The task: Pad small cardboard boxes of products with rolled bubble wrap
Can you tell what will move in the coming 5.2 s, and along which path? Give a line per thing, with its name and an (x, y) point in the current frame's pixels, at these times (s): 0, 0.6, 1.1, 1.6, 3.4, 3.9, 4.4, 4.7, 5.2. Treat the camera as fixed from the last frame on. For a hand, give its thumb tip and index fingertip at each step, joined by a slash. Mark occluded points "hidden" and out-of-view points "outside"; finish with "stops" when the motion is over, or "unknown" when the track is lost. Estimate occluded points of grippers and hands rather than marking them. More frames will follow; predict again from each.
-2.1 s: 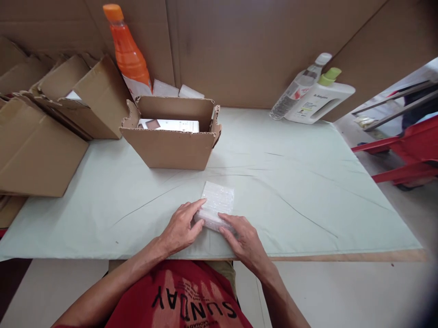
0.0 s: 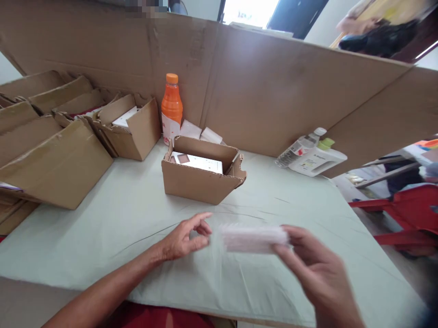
small bubble wrap strip: (253, 240) (237, 161) (227, 169) (226, 171) (311, 226) hidden hidden hidden hidden
cardboard box with white carton: (202, 173) (202, 173) (202, 173) (202, 173) (291, 213) (318, 194) (339, 180) stops
cardboard box with white carton: (130, 128) (130, 128) (130, 128) (130, 128) (130, 128) (130, 128) (130, 128) (130, 128) (139, 126)
left hand: (207, 243)/(212, 217) (198, 224)/(204, 212) (198, 223)/(205, 212) (195, 221)/(200, 214) (236, 213)/(226, 191) (238, 238)/(248, 225) (240, 239)/(250, 229) (240, 245)/(250, 232) (136, 132)/(128, 110)
right hand: (272, 243)/(271, 231) (247, 161)/(245, 148) (232, 171)/(230, 172) (246, 163)/(241, 167) (279, 240)/(317, 223) unknown

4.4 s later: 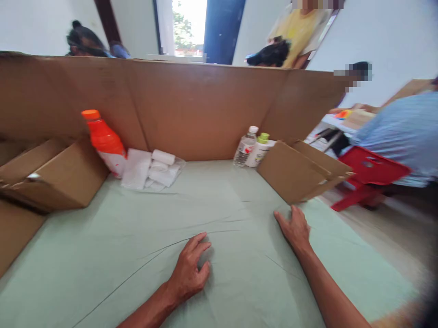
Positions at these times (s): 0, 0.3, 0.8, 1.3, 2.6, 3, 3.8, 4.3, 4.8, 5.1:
cardboard box with white carton: (58, 175) (58, 175) (72, 167) (55, 202) (159, 207) (162, 207) (145, 206) (130, 206) stops
small bubble wrap strip: (164, 158) (164, 158) (164, 158) (164, 158) (164, 158) (163, 155) (206, 224) (198, 248) (197, 271) (198, 285)
left hand: (204, 262)/(212, 246) (204, 271)/(212, 250) (50, 180)/(33, 158) (9, 226)/(13, 199) (93, 226)/(107, 214) (105, 228)/(110, 221) unknown
right hand: (276, 209)/(287, 204) (226, 237)/(225, 223) (181, 277)/(170, 259) (180, 277)/(173, 260) (188, 214)/(186, 208) (168, 160)/(167, 151) (229, 219)/(226, 212) (209, 278)/(205, 261) (217, 315)/(205, 293) outside/(206, 326)

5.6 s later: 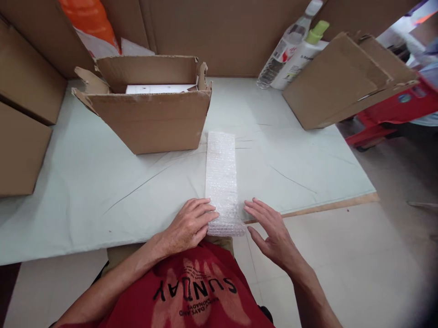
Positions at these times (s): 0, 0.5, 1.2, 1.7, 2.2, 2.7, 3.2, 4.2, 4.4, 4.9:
small bubble wrap strip: (222, 185) (221, 183) (218, 188) (217, 183) (219, 191) (218, 192) (215, 189) (203, 222) (198, 222) (208, 227)
left hand: (205, 223)/(221, 217) (204, 210)/(209, 194) (204, 219)/(214, 204) (205, 202)/(207, 185) (204, 207)/(208, 187) (202, 211)/(212, 190) (204, 195)/(200, 176) (195, 231)/(189, 195) (188, 229)/(187, 198) (194, 232)/(199, 205)
right hand: (250, 223)/(240, 207) (243, 219)/(243, 207) (229, 221)/(221, 216) (227, 217)/(221, 207) (230, 214)/(226, 204) (228, 213)/(222, 202) (223, 208)/(218, 196) (208, 225)/(206, 212) (205, 227)/(208, 201) (211, 233)/(207, 214)

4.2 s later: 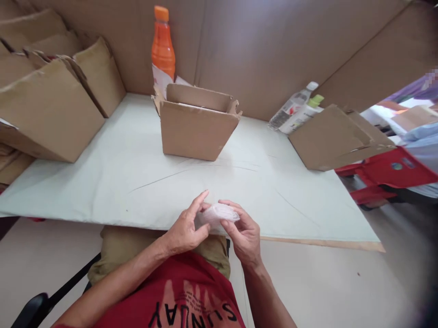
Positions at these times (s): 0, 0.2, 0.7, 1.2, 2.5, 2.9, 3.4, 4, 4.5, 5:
cardboard box with white carton: (196, 123) (196, 123) (196, 123) (196, 123) (200, 112) (199, 118) (200, 112) (227, 137) (210, 165) (266, 183)
small bubble wrap strip: (218, 216) (211, 218) (220, 224) (219, 227) (173, 92) (172, 103) (173, 97) (199, 112) (182, 133) (256, 144)
left hand: (207, 225)/(208, 191) (200, 224)/(203, 195) (204, 228)/(215, 202) (204, 230)/(213, 198) (166, 124)/(173, 99) (168, 121)/(171, 97) (158, 130)/(154, 111) (196, 143)/(195, 127) (175, 159)/(172, 148) (248, 168)/(245, 154)
right hand: (222, 219)/(221, 209) (218, 222)/(223, 201) (222, 229)/(221, 212) (227, 228)/(222, 216) (181, 79)/(171, 87) (181, 99)/(171, 106) (234, 91)/(228, 88) (240, 156)/(244, 151) (227, 194)/(249, 159) (282, 208)/(311, 190)

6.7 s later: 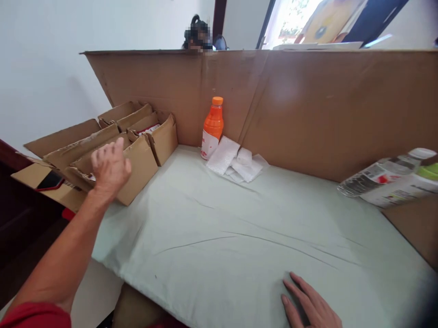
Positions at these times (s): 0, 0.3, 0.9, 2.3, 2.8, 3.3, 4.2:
cardboard box with purple-edged packs: (127, 170) (131, 174) (214, 229) (215, 217) (215, 212) (208, 205) (224, 193)
long bubble wrap sheet: (223, 155) (223, 155) (223, 155) (225, 155) (238, 154) (279, 211) (299, 231)
left hand: (130, 157)/(123, 139) (130, 177)/(132, 155) (145, 226)/(136, 198) (182, 213)/(175, 205) (183, 211)/(179, 203) (180, 213)/(175, 207) (200, 212)/(194, 202)
right hand: (286, 297)/(282, 280) (286, 299)/(283, 282) (277, 304)/(275, 286) (225, 173)/(224, 168) (249, 154)/(246, 154) (297, 212)/(297, 212) (258, 226)/(256, 207)

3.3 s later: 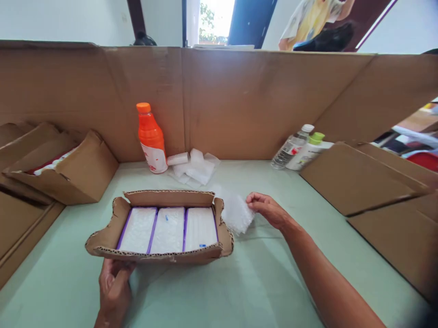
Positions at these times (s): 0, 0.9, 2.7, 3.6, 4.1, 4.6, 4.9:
cardboard box with purple-edged packs: (164, 231) (175, 215) (173, 227) (195, 209) (203, 200) stops
long bubble wrap sheet: (234, 210) (254, 224) outside (202, 306) (199, 305) stops
left hand: (131, 260)/(123, 253) (155, 249)/(146, 236) outside/(212, 317) (165, 231)/(159, 211) outside/(184, 308) outside/(163, 314) outside/(144, 317)
right hand: (248, 203)/(248, 202) (220, 234)/(214, 213) outside/(424, 308) (222, 228)/(222, 211) (203, 304)/(190, 285) (280, 301)/(274, 281) (265, 294)/(266, 292)

